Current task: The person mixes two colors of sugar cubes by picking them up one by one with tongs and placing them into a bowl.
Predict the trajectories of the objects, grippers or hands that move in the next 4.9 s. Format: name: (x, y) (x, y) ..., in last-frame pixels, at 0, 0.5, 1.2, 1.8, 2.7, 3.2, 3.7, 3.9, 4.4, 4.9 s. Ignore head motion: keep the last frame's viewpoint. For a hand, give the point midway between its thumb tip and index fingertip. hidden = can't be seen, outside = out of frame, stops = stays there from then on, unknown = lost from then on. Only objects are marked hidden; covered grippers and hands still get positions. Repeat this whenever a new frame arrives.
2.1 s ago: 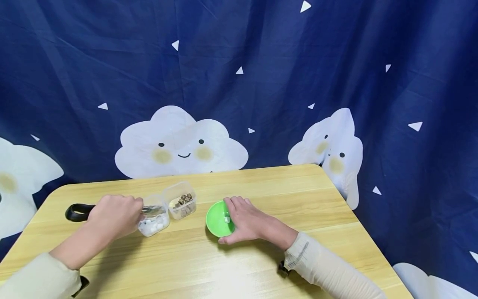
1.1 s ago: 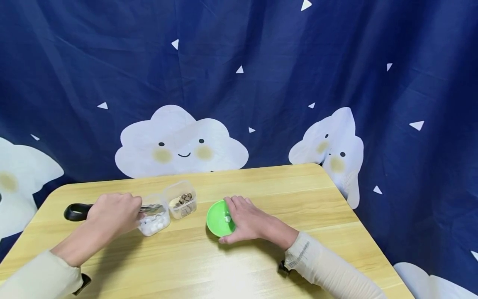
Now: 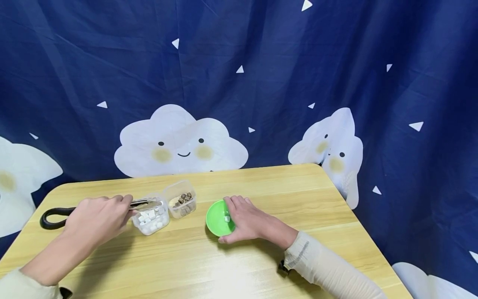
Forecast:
metal tongs with black loop handle: (102, 210) (96, 211) (94, 212) (106, 210) (139, 211) (161, 213) (175, 217) (178, 217) stops
white sugar cube: (158, 203) (156, 198) (161, 196) (173, 195) (198, 201) (213, 208) (222, 215) (224, 216) stops
left hand: (123, 212) (118, 210) (116, 209) (128, 209) (157, 210) (178, 213) (194, 214) (193, 216) (193, 220) (194, 221)

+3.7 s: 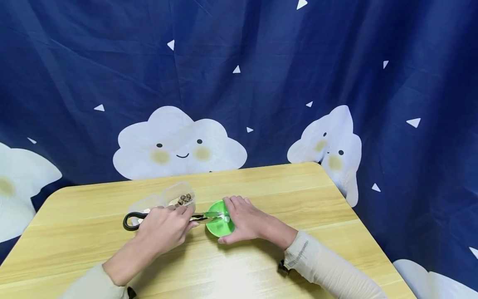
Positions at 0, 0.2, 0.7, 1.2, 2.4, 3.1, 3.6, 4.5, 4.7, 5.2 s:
metal tongs with black loop handle: (174, 218) (177, 218) (179, 219) (180, 218) (167, 213) (153, 209) (140, 207) (113, 210) (107, 211) (95, 215)
white sugar cube: (221, 215) (223, 216) (224, 217) (225, 218) (226, 227) stops
left hand: (192, 215) (192, 218) (192, 221) (193, 222) (184, 214) (170, 210) (158, 208) (134, 210) (127, 212) (115, 213)

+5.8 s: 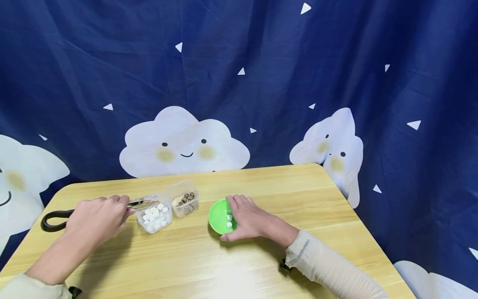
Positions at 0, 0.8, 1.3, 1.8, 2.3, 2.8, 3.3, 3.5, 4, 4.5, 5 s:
metal tongs with black loop handle: (102, 211) (108, 209) (114, 208) (118, 207) (118, 208) (117, 207) (116, 206) (115, 206) (111, 208) (106, 209) (104, 210)
left hand: (120, 212) (122, 214) (126, 211) (130, 210) (130, 207) (129, 207) (127, 206) (128, 206) (130, 210) (126, 210) (124, 212)

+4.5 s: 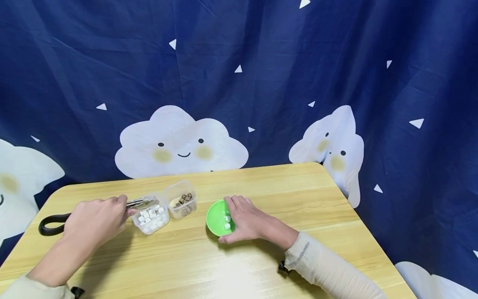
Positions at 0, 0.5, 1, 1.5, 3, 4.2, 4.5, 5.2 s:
metal tongs with black loop handle: (100, 213) (97, 215) (101, 215) (114, 215) (155, 216) (173, 219) stops
white sugar cube: (155, 201) (155, 199) (161, 196) (173, 196) (207, 205) (219, 212) (221, 212) (224, 220)
left hand: (121, 213) (117, 216) (120, 216) (134, 215) (170, 217) (189, 219) stops

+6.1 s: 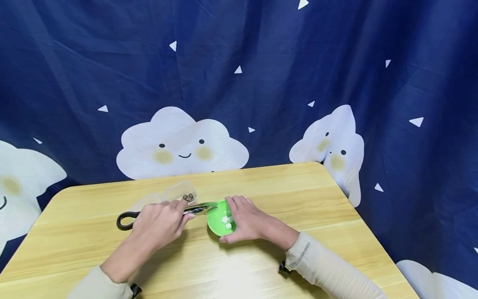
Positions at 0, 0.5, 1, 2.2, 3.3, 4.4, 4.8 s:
metal tongs with black loop handle: (168, 213) (160, 211) (153, 208) (136, 200) (145, 188) (152, 185) (155, 185)
left hand: (183, 215) (176, 210) (169, 207) (154, 197) (156, 187) (161, 187) (163, 187)

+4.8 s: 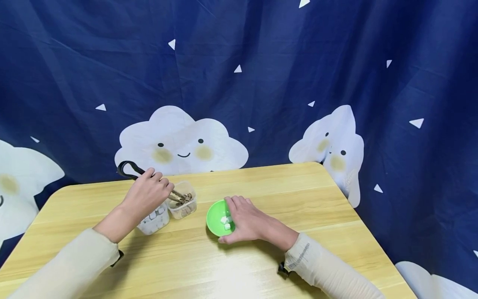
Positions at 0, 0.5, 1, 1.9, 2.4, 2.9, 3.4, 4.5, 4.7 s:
metal tongs with black loop handle: (153, 185) (153, 185) (150, 185) (142, 187) (138, 190) (134, 191) (131, 193) (133, 194) (136, 195)
brown sugar cube: (184, 201) (183, 200) (183, 199) (183, 198) (182, 197) (182, 195) (182, 194) (189, 192) (191, 192)
left hand: (161, 187) (162, 187) (159, 186) (152, 187) (148, 189) (145, 189) (143, 191) (152, 192) (154, 192)

